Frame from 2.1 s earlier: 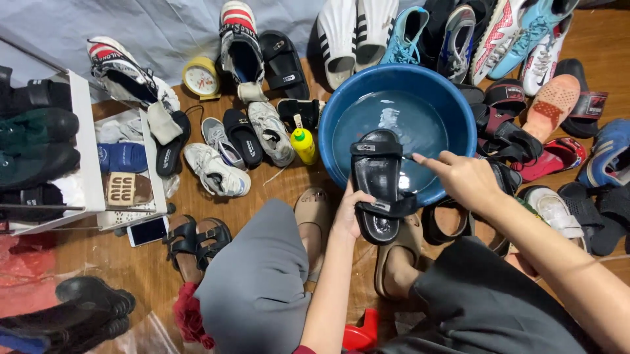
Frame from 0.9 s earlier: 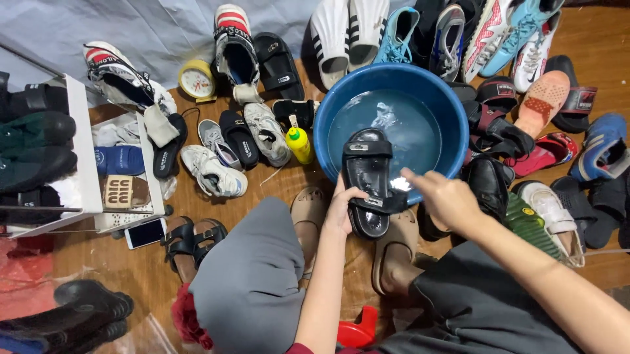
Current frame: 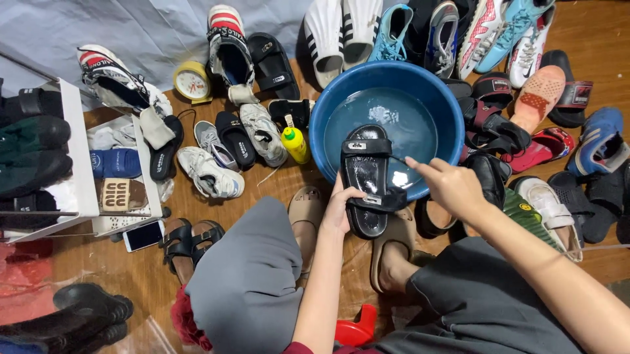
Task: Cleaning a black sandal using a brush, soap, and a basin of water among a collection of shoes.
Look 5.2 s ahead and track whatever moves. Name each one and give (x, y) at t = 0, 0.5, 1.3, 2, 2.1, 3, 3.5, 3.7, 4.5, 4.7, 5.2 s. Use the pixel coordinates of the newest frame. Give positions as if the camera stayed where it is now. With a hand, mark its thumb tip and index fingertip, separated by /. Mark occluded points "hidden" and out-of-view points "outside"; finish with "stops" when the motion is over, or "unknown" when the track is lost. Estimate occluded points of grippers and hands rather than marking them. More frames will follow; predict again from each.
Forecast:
black two-strap sandal: (367, 181) (364, 176) (363, 183) (358, 197) (357, 192) (375, 185) (380, 192) (379, 189) (387, 193) (387, 192) (382, 193)
black toothbrush: (400, 160) (385, 164) (380, 166) (401, 160) (400, 164) (406, 172) (402, 174) (398, 194) (416, 176) (412, 169) (405, 173)
left hand: (364, 196)/(350, 161) (362, 189)/(343, 160) (358, 190)/(348, 165) (356, 192)/(349, 178) (358, 193)/(343, 172) (374, 205)/(358, 164) (376, 209)/(368, 172) (375, 207)/(366, 171) (383, 206)/(373, 171) (387, 206)/(373, 171) (377, 207)/(370, 172)
right hand: (428, 174)/(413, 167) (417, 187)/(393, 165) (415, 181)/(392, 168) (408, 164)/(410, 166) (407, 171)/(407, 173) (426, 186)/(414, 177) (421, 191)/(406, 183) (417, 206)/(402, 201) (433, 197)/(419, 183) (425, 190)/(412, 173) (416, 192)/(405, 177)

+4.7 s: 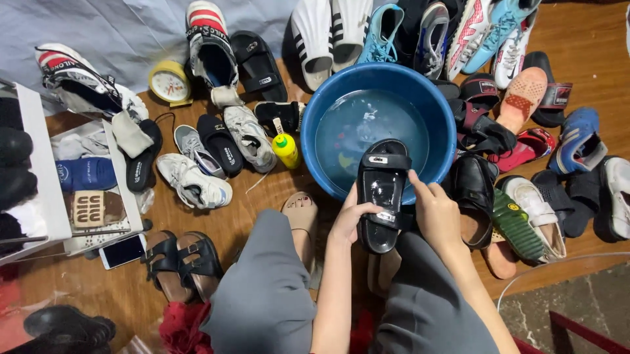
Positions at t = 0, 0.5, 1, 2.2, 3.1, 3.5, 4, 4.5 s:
black two-strap sandal: (382, 195) (377, 195) (381, 194) (375, 196) (366, 196) (359, 201) (349, 203) (351, 194)
black toothbrush: (408, 171) (401, 176) (406, 188) (391, 184) (393, 177) (385, 183) (395, 162) (406, 148)
left hand: (383, 209)/(366, 173) (373, 210)/(363, 174) (378, 208)/(370, 175) (358, 166)/(347, 174) (356, 169)/(345, 169) (352, 170)/(342, 174) (348, 170)/(332, 176) (343, 160)/(327, 169)
right hand: (421, 191)/(408, 175) (412, 194)/(400, 180) (427, 206)/(416, 198) (412, 204)/(396, 193) (412, 196)/(399, 185) (404, 200)/(391, 192) (403, 169)/(404, 167) (422, 171)/(415, 157)

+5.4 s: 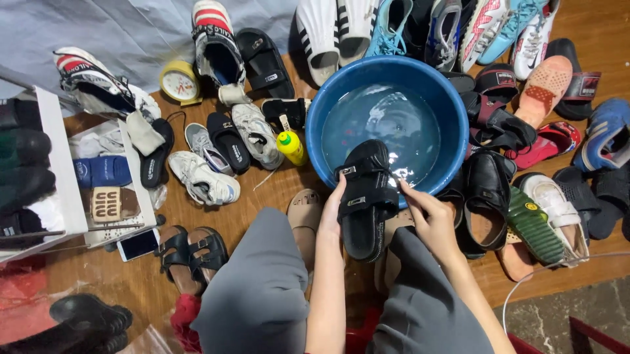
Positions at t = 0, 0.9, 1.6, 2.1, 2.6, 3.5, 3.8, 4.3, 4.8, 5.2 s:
black two-strap sandal: (366, 201) (357, 199) (374, 205) (376, 204) (376, 199) (376, 197) (368, 192) (351, 185) (350, 184) (334, 181)
black toothbrush: (393, 175) (395, 189) (410, 156) (399, 166) (384, 188) (392, 181) (400, 195) (379, 210) (392, 208) (408, 163)
left hand: (339, 173)/(352, 176) (339, 177)/(359, 178) (357, 177)/(351, 172) (364, 176)/(363, 164) (354, 165)/(351, 163) (351, 167)/(350, 162) (341, 167)/(338, 160) (322, 173)/(322, 167) (316, 174)/(318, 168) (309, 174)/(303, 166)
right hand: (409, 199)/(399, 186) (412, 214)/(404, 200) (430, 186)/(419, 166) (425, 191)/(404, 171) (413, 210)/(391, 195) (411, 207)/(393, 189) (422, 217)/(402, 201) (407, 224)/(388, 217) (414, 224)/(400, 212) (411, 165)/(423, 171)

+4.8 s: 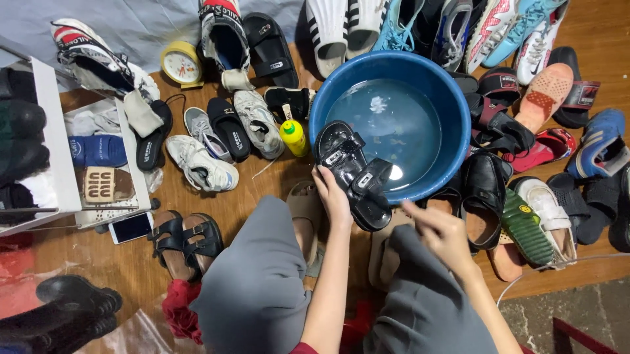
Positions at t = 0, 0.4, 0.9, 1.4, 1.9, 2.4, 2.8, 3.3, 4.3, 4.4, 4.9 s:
black two-strap sandal: (354, 175) (339, 171) (339, 161) (341, 161) (353, 169) (362, 171) (358, 173) (372, 181) (364, 177) (366, 177) (372, 179)
black toothbrush: (396, 201) (410, 158) (409, 158) (366, 185) (377, 178) (386, 175) (379, 184) (390, 165) (394, 188) (395, 186) (393, 171)
left hand: (322, 163)/(323, 158) (314, 162)/(308, 154) (327, 167)/(310, 153) (320, 165)/(309, 152) (330, 157)/(324, 143) (339, 160)/(336, 145) (334, 156)/(330, 143) (345, 178)/(345, 159) (335, 164)/(354, 166) (337, 166)/(355, 168) (345, 165)/(362, 167)
right hand: (416, 218)/(403, 204) (413, 161)/(424, 168) (428, 180)/(416, 162) (396, 202)/(380, 194) (406, 185)/(387, 181) (413, 187)/(395, 180) (412, 198)/(394, 191) (412, 188)/(400, 175) (419, 206)/(406, 199) (421, 201)/(408, 194) (420, 193)/(405, 183)

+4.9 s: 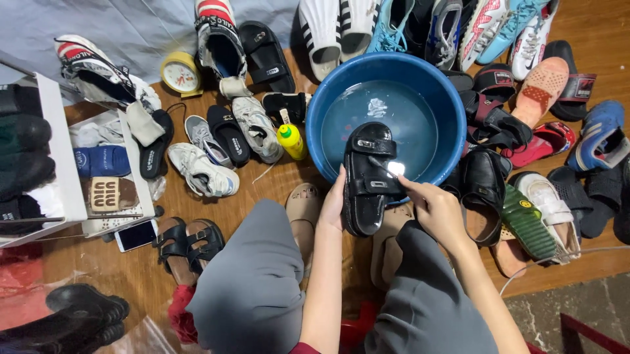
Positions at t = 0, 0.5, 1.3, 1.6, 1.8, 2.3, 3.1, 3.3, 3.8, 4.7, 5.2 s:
black two-strap sandal: (368, 179) (372, 179) (377, 184) (375, 181) (379, 184) (375, 180) (380, 182) (379, 183) (386, 189) (382, 188) (370, 182)
black toothbrush: (388, 170) (384, 169) (386, 165) (392, 178) (397, 143) (387, 156) (405, 148) (415, 141) (416, 142) (417, 139) (413, 151)
left hand: (341, 166)/(358, 167) (342, 165)/(358, 166) (354, 168)/(366, 167) (344, 167)/(357, 168) (351, 171)/(370, 169) (358, 175)/(364, 164) (375, 188)/(373, 172) (374, 188)/(373, 173) (365, 186)/(372, 176) (352, 184)/(375, 188) (340, 176)/(363, 176)
right hand: (415, 191)/(400, 182) (416, 186)/(396, 178) (422, 186)/(398, 175) (416, 188)/(398, 187) (425, 166)/(410, 158) (414, 181)/(392, 164) (426, 177)/(412, 157) (431, 172)/(422, 152) (438, 167)/(422, 154) (436, 169)/(426, 151) (426, 181)/(420, 164)

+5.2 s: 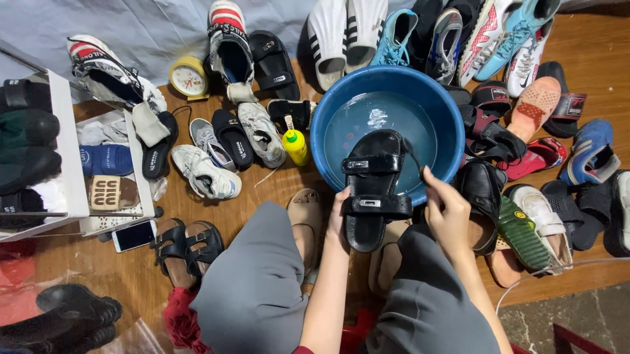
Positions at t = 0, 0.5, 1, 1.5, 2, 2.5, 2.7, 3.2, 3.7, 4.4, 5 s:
black two-strap sandal: (373, 190) (368, 186) (363, 175) (360, 181) (381, 190) (381, 190) (367, 186) (372, 184) (375, 184) (369, 182) (374, 187)
black toothbrush: (416, 160) (408, 170) (399, 194) (396, 191) (412, 198) (414, 195) (409, 214) (405, 202) (407, 179) (403, 193) (407, 184)
left hand: (344, 183)/(366, 184) (349, 184)/(370, 185) (345, 193)/(363, 196) (348, 188)/(364, 191) (354, 179)/(368, 183) (350, 183)/(363, 183) (342, 184)/(356, 176) (347, 181)/(361, 177) (332, 193)/(344, 191) (349, 177)/(359, 181) (356, 174)/(364, 181)
right hand: (429, 190)/(423, 173) (421, 200)/(415, 184) (414, 213)/(405, 200) (410, 207)/(401, 196) (420, 212)/(411, 200) (428, 215)/(418, 201) (425, 249)/(422, 226) (419, 230)/(413, 209) (423, 205)/(415, 190) (417, 215)/(410, 202) (422, 210)/(417, 195)

